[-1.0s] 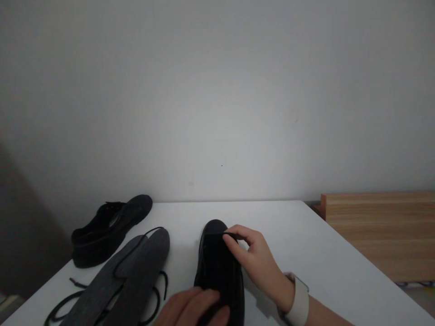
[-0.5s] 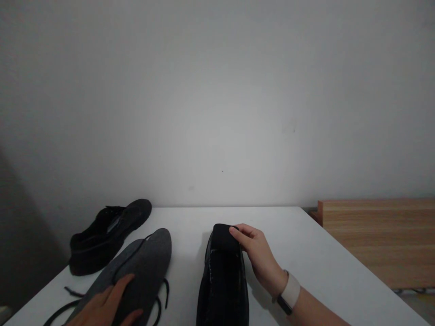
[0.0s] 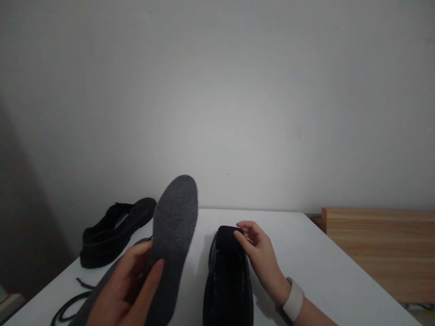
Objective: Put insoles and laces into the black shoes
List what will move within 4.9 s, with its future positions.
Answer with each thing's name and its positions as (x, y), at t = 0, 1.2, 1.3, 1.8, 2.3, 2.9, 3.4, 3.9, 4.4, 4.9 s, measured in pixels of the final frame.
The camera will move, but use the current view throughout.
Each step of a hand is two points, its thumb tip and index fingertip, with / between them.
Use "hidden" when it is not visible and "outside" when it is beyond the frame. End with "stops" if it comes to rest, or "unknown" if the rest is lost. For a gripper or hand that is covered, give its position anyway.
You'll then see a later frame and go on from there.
black shoe: (228, 281) (222, 288) (221, 288) (246, 278) (237, 278) (228, 281) (228, 282) (231, 283) (236, 278) (232, 278)
grey insole: hidden (287, 221) (276, 238) (267, 238) (255, 278) hidden hidden hidden hidden hidden
right hand: (235, 231)/(238, 230) (278, 219)/(271, 222) (266, 227)/(259, 234) (265, 253)/(272, 258) (295, 298)/(284, 307) (235, 264)/(226, 267) (243, 268)/(231, 272) (233, 268)/(226, 273) (265, 276)/(251, 284) (269, 295)/(244, 283)

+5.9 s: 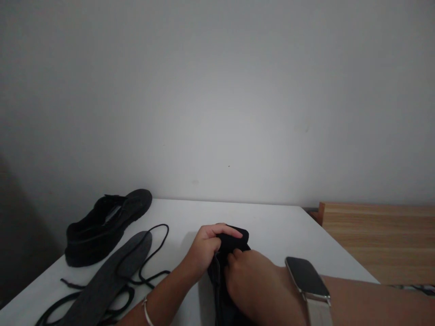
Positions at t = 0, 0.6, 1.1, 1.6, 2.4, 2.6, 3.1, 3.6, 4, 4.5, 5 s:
black shoe: (226, 274) (224, 275) (223, 270) (223, 272) (231, 271) (230, 272) (230, 273) (229, 271) (229, 260) stops
black shoelace: (143, 264) (143, 264) (143, 264) (143, 264) (143, 264) (143, 264) (155, 267) (191, 236) (233, 237) (196, 232) (214, 211)
left hand: (222, 251)/(241, 238) (223, 250)/(241, 237) (223, 251)/(239, 238) (222, 253)/(241, 239) (219, 273)/(232, 259) (215, 273)/(228, 254) (137, 282)/(163, 278) (192, 232)/(198, 235) (229, 235)/(239, 239) (171, 182)/(164, 191) (126, 194)/(128, 191)
right hand: (241, 278)/(231, 279) (242, 290)/(239, 300) (238, 315)/(237, 316) outside/(237, 313) (241, 256)/(228, 260) (240, 268)/(233, 263) (246, 254)/(240, 266) (247, 263)/(237, 260) (261, 242)/(249, 216) (290, 200)/(286, 195) (321, 202)/(321, 202)

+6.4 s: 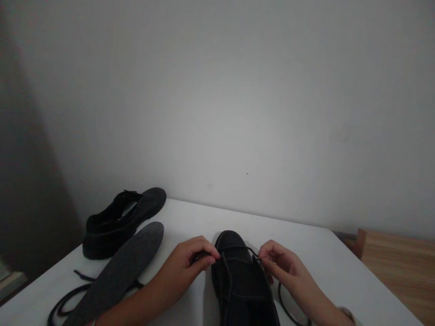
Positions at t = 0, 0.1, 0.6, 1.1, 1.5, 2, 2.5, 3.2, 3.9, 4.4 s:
black shoe: (243, 283) (243, 283) (243, 283) (243, 283) (243, 283) (243, 283) (243, 283) (243, 283) (235, 281) (233, 281)
black shoelace: (239, 247) (238, 248) (238, 248) (238, 248) (238, 248) (237, 248) (237, 247) (239, 247) (231, 248) (224, 250)
right hand: (260, 256)/(259, 261) (259, 256)/(259, 264) (258, 256)/(259, 264) (258, 256)/(260, 266) (258, 256)/(260, 265) (258, 257)/(259, 266) (258, 256)/(259, 267) (257, 259)/(257, 265) (261, 273)/(242, 269) (255, 260)/(237, 263)

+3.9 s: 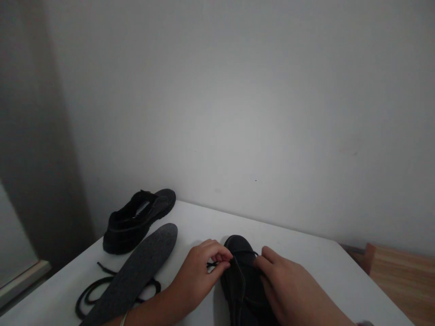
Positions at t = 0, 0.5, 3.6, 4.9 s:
black shoe: (245, 285) (243, 285) (253, 285) (257, 282)
black shoelace: (243, 253) (237, 254) (287, 284) hidden
left hand: (228, 265)/(233, 265) (227, 265)/(233, 262) (234, 268)/(236, 258) (240, 296)/(232, 260)
right hand: (272, 279)/(253, 274) (266, 266)/(248, 268) unknown

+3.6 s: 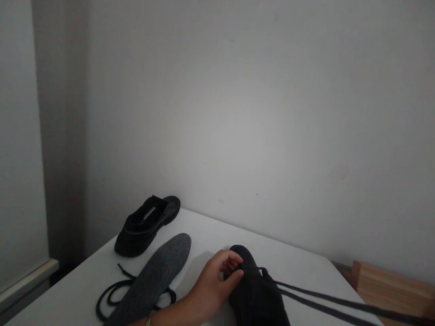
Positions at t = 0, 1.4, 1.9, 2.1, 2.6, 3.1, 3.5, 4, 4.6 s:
black shoe: (257, 292) (259, 290) (257, 293) (259, 290) (261, 287) stops
black shoelace: (289, 288) hidden hidden hidden (392, 245) (320, 280) (276, 270) (264, 268) (257, 266)
left hand: (242, 273)/(242, 264) (246, 301)/(239, 266) (250, 291)/(244, 256) (256, 299)/(245, 252) (384, 285)/(381, 298) (226, 176)/(220, 181) (191, 204)/(188, 207) (242, 264)/(243, 268) (238, 271)/(241, 275)

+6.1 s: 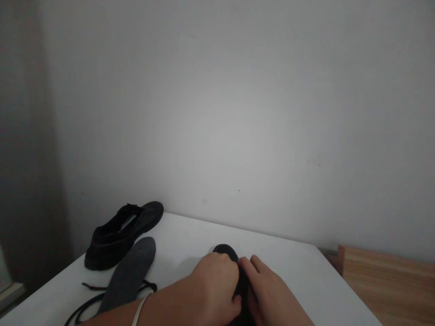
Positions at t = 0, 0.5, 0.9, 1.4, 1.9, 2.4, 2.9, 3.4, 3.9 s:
black shoe: (242, 292) (241, 318) outside outside outside (236, 316) (236, 313) (233, 306) (230, 305)
black shoelace: hidden hidden hidden hidden hidden (212, 280) (226, 272) (230, 269) (228, 269)
left hand: (237, 296)/(231, 285) (233, 287)/(238, 278) (238, 278)/(236, 275) (230, 268)/(235, 266) (229, 266)/(234, 266) (214, 249)/(218, 257) (206, 278)/(213, 280) (204, 277)/(210, 281) (208, 276)/(213, 281)
right hand: (256, 293)/(236, 266) (251, 279)/(232, 266) (254, 280)/(236, 271) (249, 278)/(237, 274) (250, 280)/(238, 274) (250, 282)/(240, 280) (249, 283)/(241, 281) (246, 279)/(243, 282) (242, 276)/(241, 283)

